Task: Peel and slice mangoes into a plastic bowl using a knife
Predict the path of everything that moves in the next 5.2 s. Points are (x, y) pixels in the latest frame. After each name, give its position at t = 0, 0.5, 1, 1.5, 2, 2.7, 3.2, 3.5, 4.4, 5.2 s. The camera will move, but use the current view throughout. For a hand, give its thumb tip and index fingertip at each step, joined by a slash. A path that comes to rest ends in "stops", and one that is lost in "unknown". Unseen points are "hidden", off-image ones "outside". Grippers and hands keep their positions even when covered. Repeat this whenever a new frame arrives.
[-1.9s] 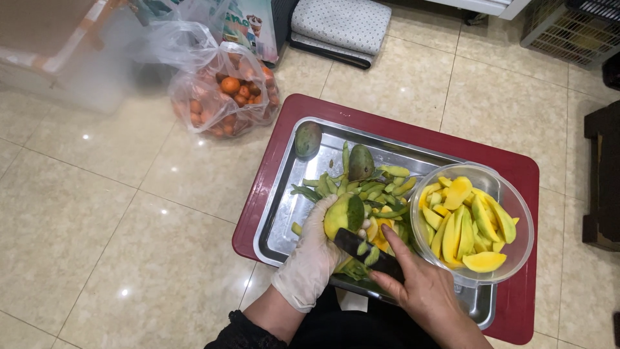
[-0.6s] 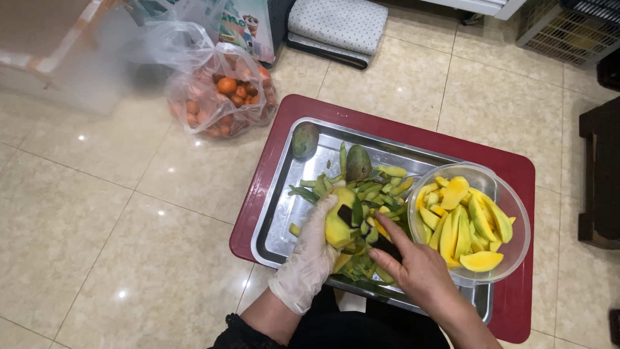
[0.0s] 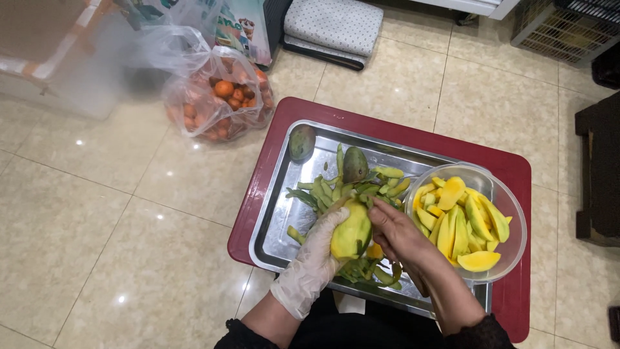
mango being peeled and sliced: (351, 231) (333, 210) (336, 215) (338, 218) (336, 219) (344, 236) (346, 253) (338, 238) (336, 218) (340, 222)
dark-bladed knife: (395, 247) (388, 261) (398, 255) (370, 240) (371, 238) (374, 226) (381, 238) (385, 248) (370, 259) (366, 235)
left hand: (353, 206)/(351, 194) (323, 195)/(323, 184) (327, 195)/(337, 185) (330, 200)/(332, 191) (326, 198)/(326, 197) (336, 209)/(349, 208) (345, 230)/(368, 227) (333, 215)/(359, 207) (327, 197)/(343, 202) (335, 201)/(342, 195)
right hand: (377, 209)/(371, 199) (375, 258)/(365, 228) (395, 242)/(385, 217) (363, 251)/(373, 210) (366, 248)/(374, 207) (368, 236)/(370, 202) (375, 225)/(366, 203) (382, 232)/(379, 214) (364, 273)/(368, 228) (355, 246)/(361, 207)

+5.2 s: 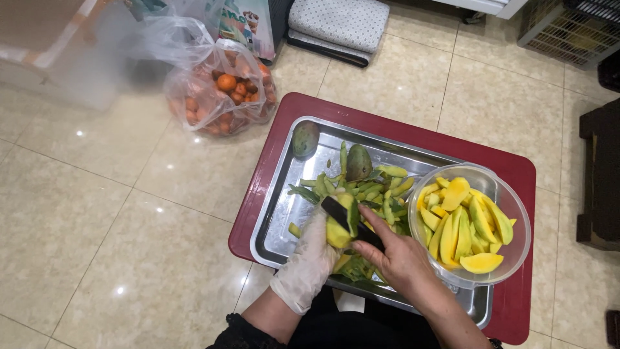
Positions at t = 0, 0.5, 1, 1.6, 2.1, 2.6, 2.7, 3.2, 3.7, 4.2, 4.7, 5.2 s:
mango being peeled and sliced: (341, 220) (338, 221) (351, 243) (338, 220) (341, 224) (338, 226) (336, 224) (341, 237) (340, 247) (336, 241) (345, 220) (361, 227)
dark-bladed knife: (367, 234) (373, 235) (396, 253) (370, 258) (367, 249) (372, 243) (375, 246) (378, 238) (388, 237) (397, 249) (435, 269) (386, 270)
left hand: (336, 199)/(343, 193) (329, 198)/(339, 198) (351, 220)/(370, 228) (326, 194)/(349, 206) (333, 205)/(346, 200) (331, 207)/(345, 207) (325, 203)/(347, 206) (335, 215)/(358, 215) (328, 228)/(379, 228) (332, 223)/(363, 204) (334, 201)/(348, 190) (350, 199)/(358, 203)
right hand: (356, 244)/(362, 205) (367, 243)/(370, 208) (376, 212)/(367, 203) (366, 277)/(370, 232) (360, 262)/(368, 219) (365, 255)/(371, 215) (368, 259)/(374, 220) (371, 248)/(375, 212) (376, 246)/(392, 209) (393, 266)/(410, 218) (444, 273)/(429, 234) (391, 277)/(384, 230)

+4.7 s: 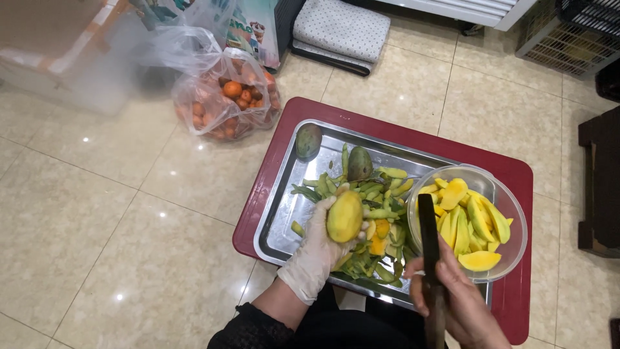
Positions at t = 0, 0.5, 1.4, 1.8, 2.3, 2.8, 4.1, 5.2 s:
mango being peeled and sliced: (345, 216) (360, 223) (362, 226) (362, 228) (365, 236) (363, 240) (376, 262) (393, 267)
dark-bladed knife: (431, 262) (384, 262) (376, 255) (378, 258) (377, 261) (381, 267) (391, 286) (411, 281)
left hand: (334, 198)/(348, 187) (350, 196)/(358, 200) (346, 200)/(356, 204) (346, 197)/(370, 195) (352, 205)/(372, 215) (352, 209)/(381, 218) (354, 233)/(376, 226) (395, 262)/(408, 239)
right hand: (440, 264)/(426, 229) (388, 267)/(383, 225) (376, 264)/(379, 230) (377, 272)/(383, 227) (375, 272)/(383, 231) (379, 279)/(384, 231) (392, 300)/(393, 247) (401, 300)/(411, 240)

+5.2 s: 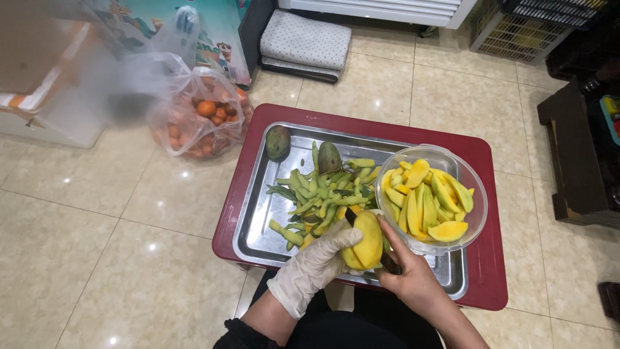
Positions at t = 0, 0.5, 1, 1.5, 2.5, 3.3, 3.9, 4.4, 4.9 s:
mango being peeled and sliced: (361, 239) (378, 230) (395, 222) (397, 217) (374, 199) (366, 197) (368, 203) (378, 215) (384, 217)
dark-bladed knife: (385, 256) (397, 240) (411, 228) (412, 227) (418, 253) (392, 248) (393, 241) (399, 232) (411, 224)
broad yellow mango slice: hidden (385, 229) (401, 222) (403, 218) (418, 165) stops
left hand: (359, 232)/(374, 214) (380, 223)/(388, 209) (401, 213)/(404, 200) (401, 207)/(407, 203) (367, 175)/(383, 179) (354, 174)/(366, 170) (357, 178)/(367, 181) (366, 186)/(382, 187) (384, 190)/(395, 192)
right hand: (377, 275)/(380, 217) (376, 251)/(386, 210) (391, 239)/(400, 195) (395, 234)/(399, 199) (413, 259)/(413, 227) (390, 260)/(395, 222) (389, 250)/(393, 213) (390, 238)/(394, 203) (405, 229)/(407, 199)

